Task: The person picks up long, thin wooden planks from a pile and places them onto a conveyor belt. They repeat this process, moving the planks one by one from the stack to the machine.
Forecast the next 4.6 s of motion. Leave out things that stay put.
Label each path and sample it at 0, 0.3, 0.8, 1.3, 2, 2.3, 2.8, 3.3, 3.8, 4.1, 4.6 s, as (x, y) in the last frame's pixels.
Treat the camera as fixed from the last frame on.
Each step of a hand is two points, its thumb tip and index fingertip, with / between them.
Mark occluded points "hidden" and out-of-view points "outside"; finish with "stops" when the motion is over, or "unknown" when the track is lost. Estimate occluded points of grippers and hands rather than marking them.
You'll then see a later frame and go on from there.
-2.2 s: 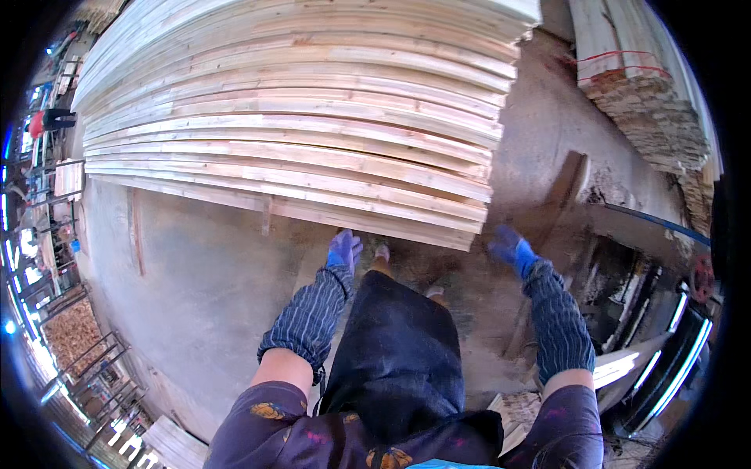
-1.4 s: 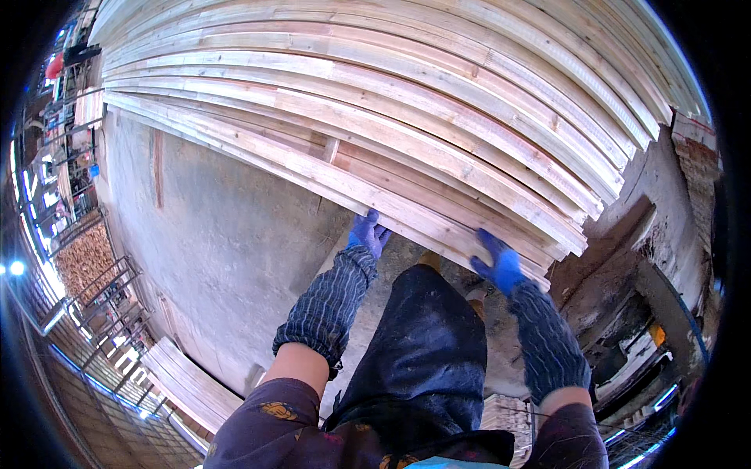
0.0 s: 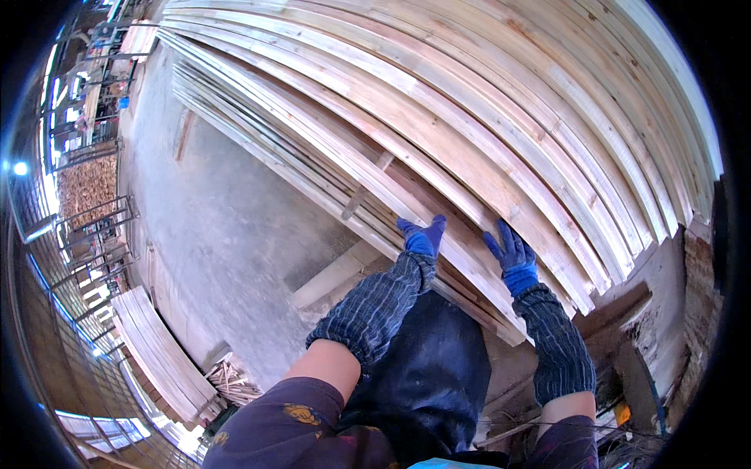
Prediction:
bundle of long thin wooden planks: (375, 188) (378, 191) (381, 189) (366, 183) (417, 356) (491, 455) (525, 468) (487, 392) (501, 370) (494, 401) (508, 444)
left hand: (442, 216)/(396, 222) (426, 218)/(410, 214) (441, 213)/(427, 212) (360, 207)/(342, 163) (344, 279)/(365, 266) (380, 364)/(422, 328) (517, 468)/(552, 468) (452, 431)/(508, 452) (510, 457)/(555, 448) (431, 409)/(484, 397) (470, 445)/(522, 448)
right hand: (507, 248)/(490, 229) (505, 266)/(492, 239) (441, 253)/(454, 209) (497, 320)/(515, 279) (542, 466)/(554, 455) outside outside outside/(573, 468) (539, 463)/(562, 457) (555, 467)/(573, 463) outside/(539, 464)

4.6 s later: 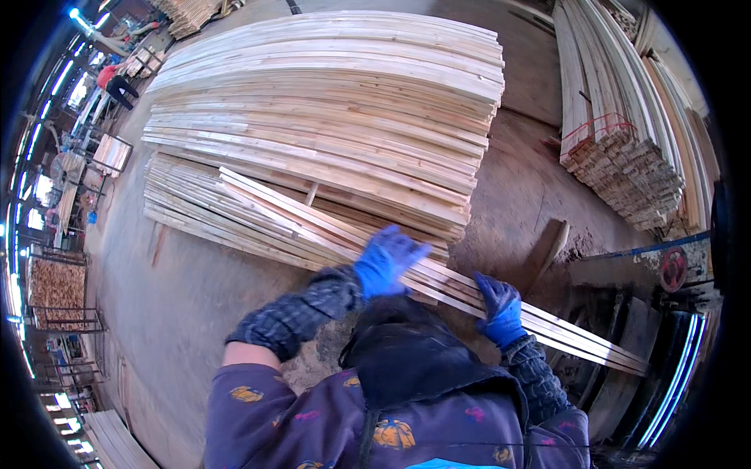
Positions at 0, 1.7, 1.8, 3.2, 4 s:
bundle of long thin wooden planks: (440, 281) (602, 296) (602, 296) hidden hidden
bundle of long thin wooden planks: hidden (334, 159) (334, 159) (305, 174) (279, 161)
left hand: (406, 288)/(426, 245) (372, 233)/(371, 216) (372, 231)/(370, 215) (367, 210)/(366, 218) (334, 205)/(358, 201)
right hand: (480, 316)/(478, 277) (485, 233)/(482, 232) (486, 230)/(483, 230) (378, 196)/(377, 175) (368, 221)/(363, 197)

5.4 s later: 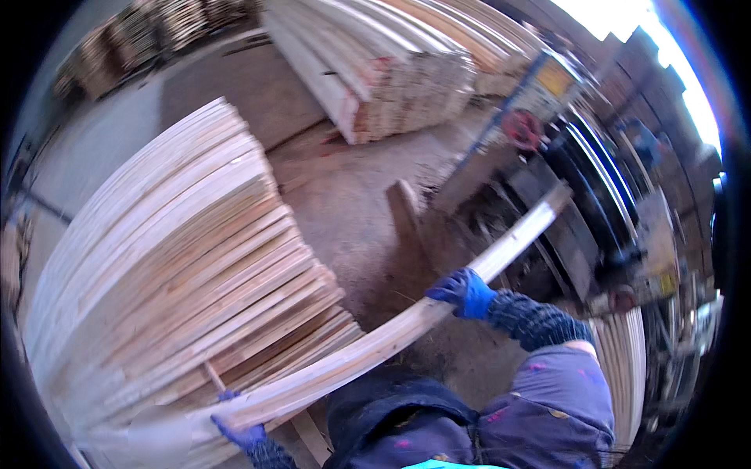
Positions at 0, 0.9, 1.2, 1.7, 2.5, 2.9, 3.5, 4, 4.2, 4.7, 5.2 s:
bundle of long thin wooden planks: (329, 373) (452, 343) (461, 335) (405, 386) (319, 423) (348, 421) (377, 414) (383, 404) (397, 409) (444, 367) (524, 270)
left hand: (212, 418)/(222, 395) (210, 441)/(212, 417) (220, 441)/(226, 417) (351, 369)/(361, 351) (356, 389)/(327, 359) (327, 401)/(300, 369) (348, 394)/(323, 360) (310, 415)/(287, 388) (348, 409)/(328, 375) (334, 402)/(321, 384) (355, 384)/(341, 370)
right hand: (456, 307)/(432, 291) (478, 339)/(459, 307) (489, 318)/(479, 287) (463, 327)/(445, 298) (474, 293)/(457, 274) (457, 311)/(430, 292) (425, 341)/(392, 329) (439, 331)/(410, 314) (406, 372)/(374, 355) (420, 367)/(394, 352) (479, 300)/(464, 279)

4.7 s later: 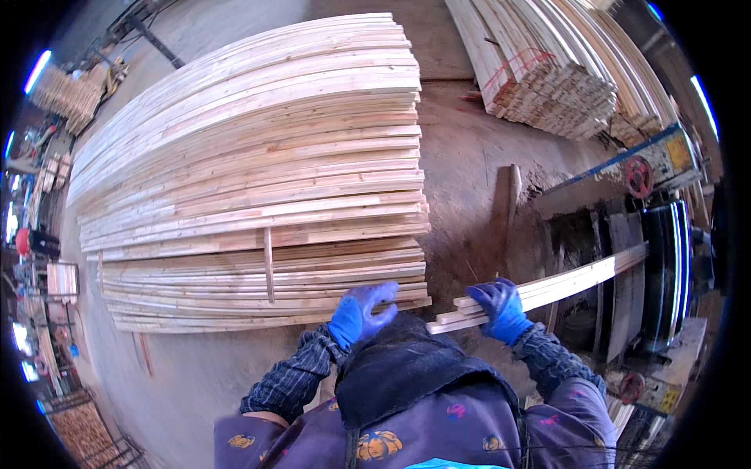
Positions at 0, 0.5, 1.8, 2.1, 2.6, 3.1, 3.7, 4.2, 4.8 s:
bundle of long thin wooden planks: (546, 290) (591, 272) hidden hidden hidden hidden hidden hidden hidden
bundle of long thin wooden planks: hidden hidden (280, 106) (280, 106) (256, 102) (284, 84) (391, 150) (476, 210) (581, 270)
left hand: (392, 309)/(390, 287) (410, 308)/(404, 289) (413, 199)/(399, 192) (377, 125)/(367, 134) (363, 100)/(360, 117) (366, 91)/(362, 111) (547, 152)/(526, 173) (542, 196)/(550, 235) (594, 264)/(595, 287)
right hand: (478, 318)/(468, 290) (547, 293)/(546, 266) (525, 201)/(528, 181) (432, 111)/(428, 111) (401, 104)/(401, 110) (399, 82)/(412, 102) (283, 177)/(287, 198) (282, 192)/(301, 231) (415, 262)/(411, 302)

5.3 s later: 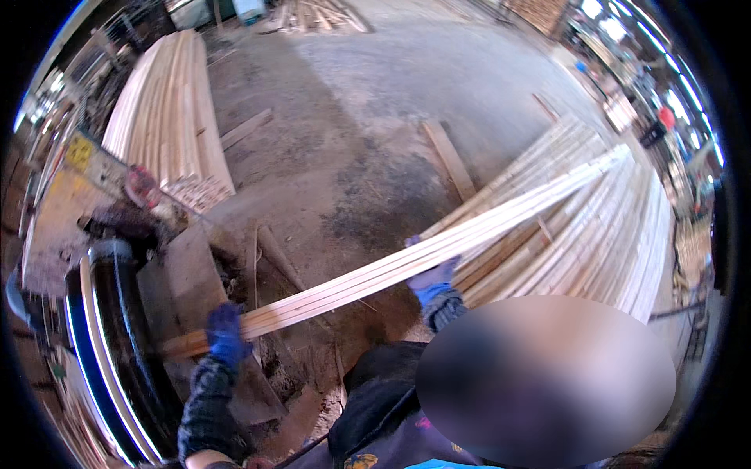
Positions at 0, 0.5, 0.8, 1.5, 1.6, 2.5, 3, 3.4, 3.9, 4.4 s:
bundle of long thin wooden planks: (399, 267) (462, 236) (476, 241) (481, 242) (481, 248) (505, 251) (583, 294) (583, 294) hidden hidden
bundle of long thin wooden planks: hidden hidden hidden hidden hidden hidden (597, 330) (595, 313) (583, 291) (487, 281)
left hand: (254, 339)/(240, 307) (344, 308)/(331, 273) (305, 333)/(295, 297) (331, 324)/(322, 285) (316, 335)/(308, 292) (435, 248)/(438, 204) (539, 331)/(541, 309) (552, 370)/(537, 362) (516, 369)/(496, 354) (442, 339)/(417, 301)
right hand: (458, 250)/(426, 235) (492, 241)/(464, 229) (500, 238)/(475, 221) (500, 239)/(473, 221) (501, 239)/(475, 222) (513, 370)/(504, 360) (519, 391)/(518, 392) (519, 391)/(513, 385) (577, 298)/(569, 295) (555, 255)/(533, 239)

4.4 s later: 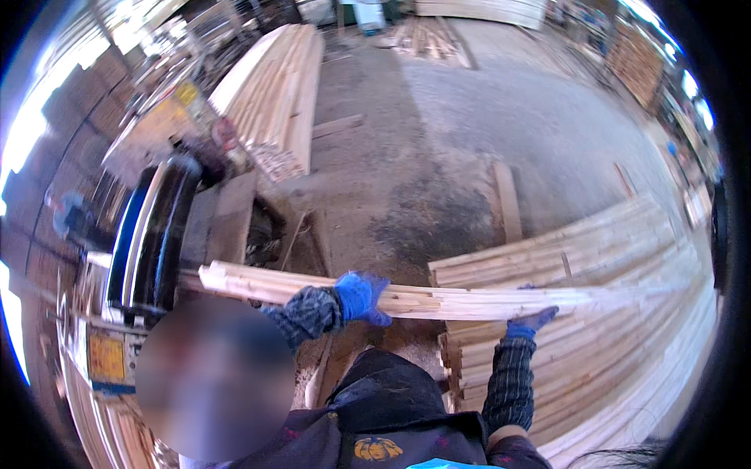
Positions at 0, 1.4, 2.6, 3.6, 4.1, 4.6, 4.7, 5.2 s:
bundle of long thin wooden planks: (469, 305) (379, 241) (485, 244) (360, 258) (360, 258) (360, 258) (360, 258) hidden
left hand: (387, 325)/(384, 284) (354, 271)/(356, 240) (432, 259)/(450, 223) (485, 358)/(483, 344) (485, 350)/(481, 348) (481, 344)/(472, 340) (479, 343)/(477, 327) (492, 361)/(502, 340)
right hand: (558, 311)/(542, 288) (398, 261)/(382, 253) (463, 376)/(454, 366) (457, 387)/(452, 377) (456, 386)/(450, 371) (505, 353)/(502, 353) (505, 362)/(501, 361) (507, 359)/(502, 353)

